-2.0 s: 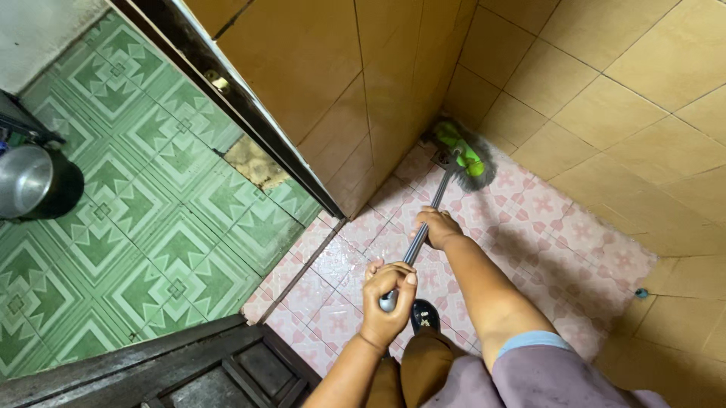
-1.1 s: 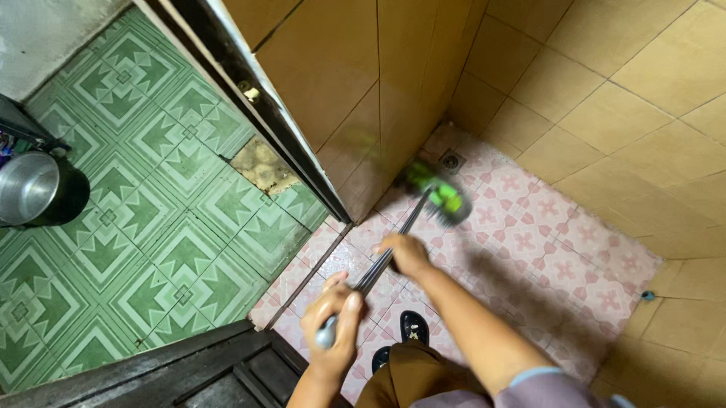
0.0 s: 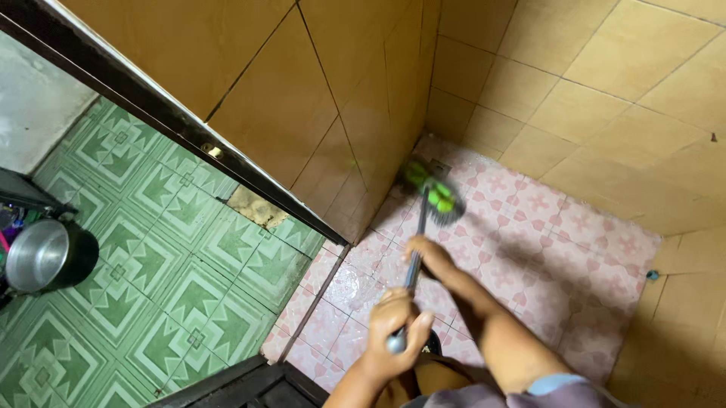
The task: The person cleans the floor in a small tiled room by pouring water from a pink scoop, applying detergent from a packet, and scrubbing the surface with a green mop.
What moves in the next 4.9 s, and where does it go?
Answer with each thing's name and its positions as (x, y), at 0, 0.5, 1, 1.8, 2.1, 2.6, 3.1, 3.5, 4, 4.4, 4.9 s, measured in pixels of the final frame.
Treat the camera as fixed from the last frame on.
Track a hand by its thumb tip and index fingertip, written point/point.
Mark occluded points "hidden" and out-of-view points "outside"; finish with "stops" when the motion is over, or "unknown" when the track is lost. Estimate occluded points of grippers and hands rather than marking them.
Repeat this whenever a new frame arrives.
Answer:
green mop with metal handle: (427, 189) (427, 207) (498, 254) (486, 340) (523, 228) (492, 319) (522, 226) (555, 200) (535, 157) (489, 145) (480, 298)
left hand: (429, 313)/(410, 332) (394, 276)/(378, 297) (441, 384)/(419, 393) outside outside outside (438, 332)/(423, 328) (503, 319)/(490, 334) (518, 248)/(505, 270) (538, 262)/(523, 275) outside
right hand: (408, 249)/(406, 254) (385, 256)/(396, 258) (434, 295)/(445, 309) (441, 358)/(454, 369) (474, 280)/(478, 277) (450, 337)/(461, 352) (439, 267)/(449, 266) (478, 263)/(489, 269) (458, 216)/(469, 218) (446, 228)/(457, 220) (419, 333)/(436, 336)

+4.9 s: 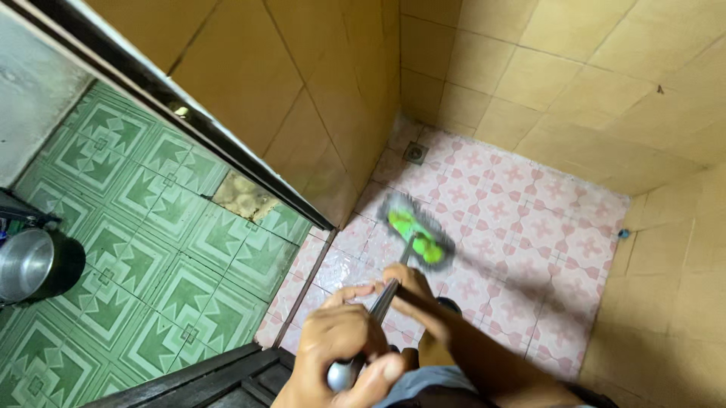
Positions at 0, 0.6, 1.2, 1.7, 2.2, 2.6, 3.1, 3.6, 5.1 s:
green mop with metal handle: (414, 235) (407, 127) (371, 231) (450, 147) (467, 260) (593, 234) (504, 331) (614, 303) (634, 245)
left hand: (398, 360)/(370, 362) (345, 242)/(366, 254) (243, 327)/(267, 352) (384, 250)/(400, 269) (303, 289)/(329, 330) (479, 282)/(493, 309) (364, 313)/(370, 358) (505, 319)/(506, 352) (562, 338)/(554, 365)
right hand: (375, 284)/(392, 287) (395, 203)/(393, 204) (344, 279)/(361, 286) (431, 216)/(429, 221) (392, 284)/(404, 294) (501, 280)/(516, 272) (434, 317)/(439, 319) (504, 286)/(509, 298) (524, 282)/(537, 284)

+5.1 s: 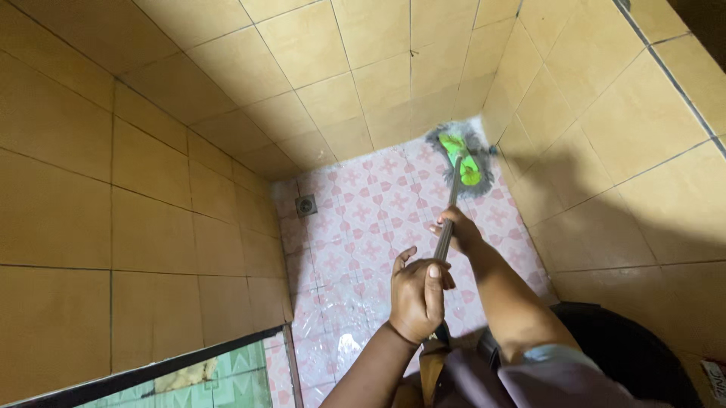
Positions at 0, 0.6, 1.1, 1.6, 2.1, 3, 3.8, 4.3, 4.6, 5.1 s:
green mop with metal handle: (458, 160) (469, 258) (475, 157) (501, 262) (460, 157) (310, 268) (362, 194) (276, 274) (343, 184) (345, 217)
left hand: (433, 267)/(450, 289) (390, 287)/(423, 316) (433, 221)/(448, 252) (372, 249)/(390, 298) (398, 248)/(411, 276) outside (200, 349)/(230, 365) outside (261, 290)/(296, 287) outside
right hand: (432, 233)/(441, 228) (416, 268)/(431, 280) (438, 218)/(449, 218) (433, 270)/(444, 276) (423, 224)/(438, 223) (258, 354)/(269, 348) (329, 282)/(340, 278) (248, 367)/(254, 361) (345, 246)/(348, 246) (332, 303)/(334, 301)

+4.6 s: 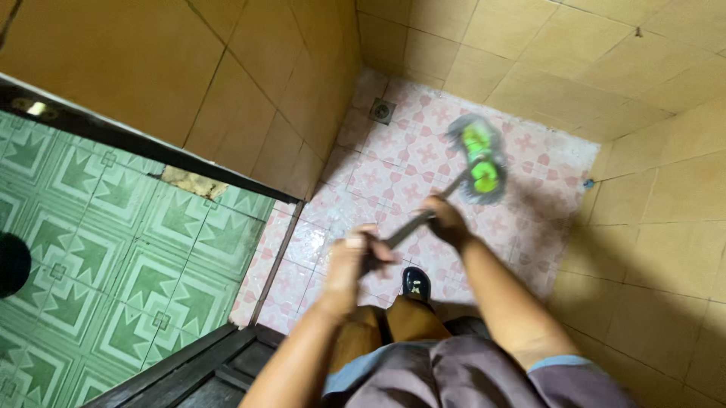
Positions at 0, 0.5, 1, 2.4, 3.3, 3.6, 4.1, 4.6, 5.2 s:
green mop with metal handle: (476, 162) (456, 198) (423, 206) (431, 121) (428, 134) (506, 181) (440, 294) (550, 204) (529, 281)
left hand: (353, 232)/(384, 247) (236, 317)/(275, 329) (110, 293)/(185, 308) (279, 213)/(326, 229) (260, 204)/(306, 219) (329, 232)/(364, 247) outside (450, 268)/(442, 289) (473, 361)/(451, 358)
right hand: (422, 214)/(422, 215) (375, 255)/(377, 254) (334, 249)/(338, 246) (376, 186)/(390, 184) (371, 190)/(384, 190) (428, 226)/(437, 224) (365, 292)/(378, 303) (457, 234)/(473, 236) (448, 270)/(455, 290)

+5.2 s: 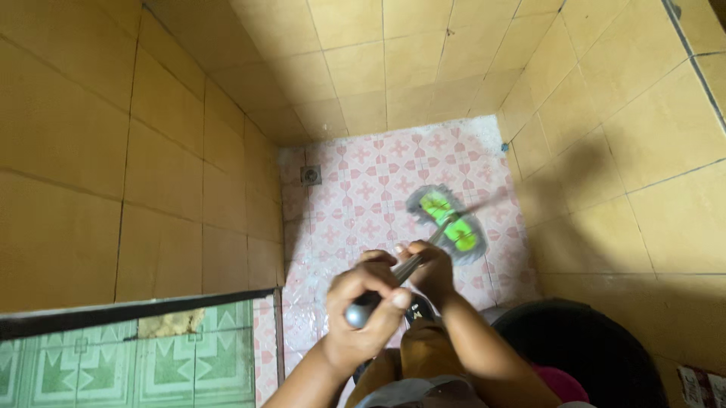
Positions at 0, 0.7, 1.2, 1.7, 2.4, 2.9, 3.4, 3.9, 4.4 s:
green mop with metal handle: (448, 220) (479, 225) (490, 169) (463, 176) (322, 140) (263, 257) (238, 155) (242, 275) (245, 147)
left hand: (405, 295)/(389, 302) (425, 327)/(422, 326) (494, 280)/(483, 281) (405, 293)/(406, 302) (334, 273)/(334, 281) outside (244, 269)/(248, 272) outside (259, 247)/(261, 246)
right hand: (399, 251)/(414, 265) (414, 268)/(428, 279) (445, 227)/(455, 235) (403, 250)/(415, 250) (344, 228)/(347, 219) (277, 350)/(288, 344) (280, 229)/(284, 226) (274, 349)/(272, 353) (288, 219)/(294, 212)

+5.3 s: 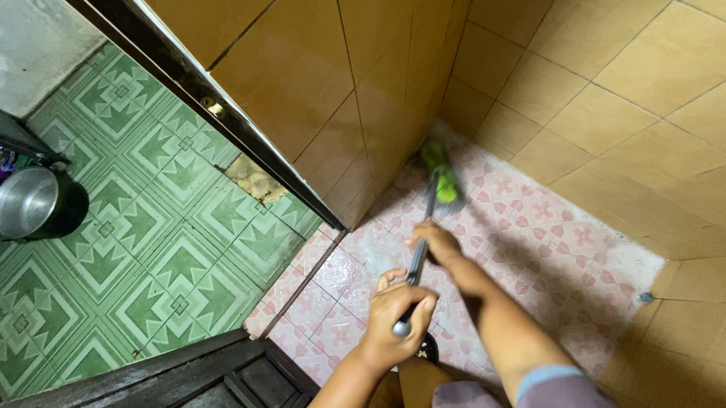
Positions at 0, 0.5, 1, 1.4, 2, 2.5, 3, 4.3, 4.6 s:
green mop with metal handle: (437, 173) (424, 244) (484, 174) (506, 185) (479, 173) (362, 238) (388, 190) (414, 168) (408, 193)
left hand: (430, 298)/(431, 302) (378, 361)/(386, 348) (424, 274)/(431, 269) (447, 250)/(457, 243) (393, 249)/(394, 233) outside/(176, 384) (331, 307)/(335, 300) (376, 264)/(380, 253) (340, 292)/(340, 271)
right hand: (411, 239)/(417, 244) (384, 296)/(396, 301) (428, 233)/(439, 236) (453, 239)/(463, 243) (421, 223)/(434, 226) (315, 312)/(310, 311) (372, 242)/(375, 248) (399, 241)/(398, 218) (378, 256)/(381, 248)

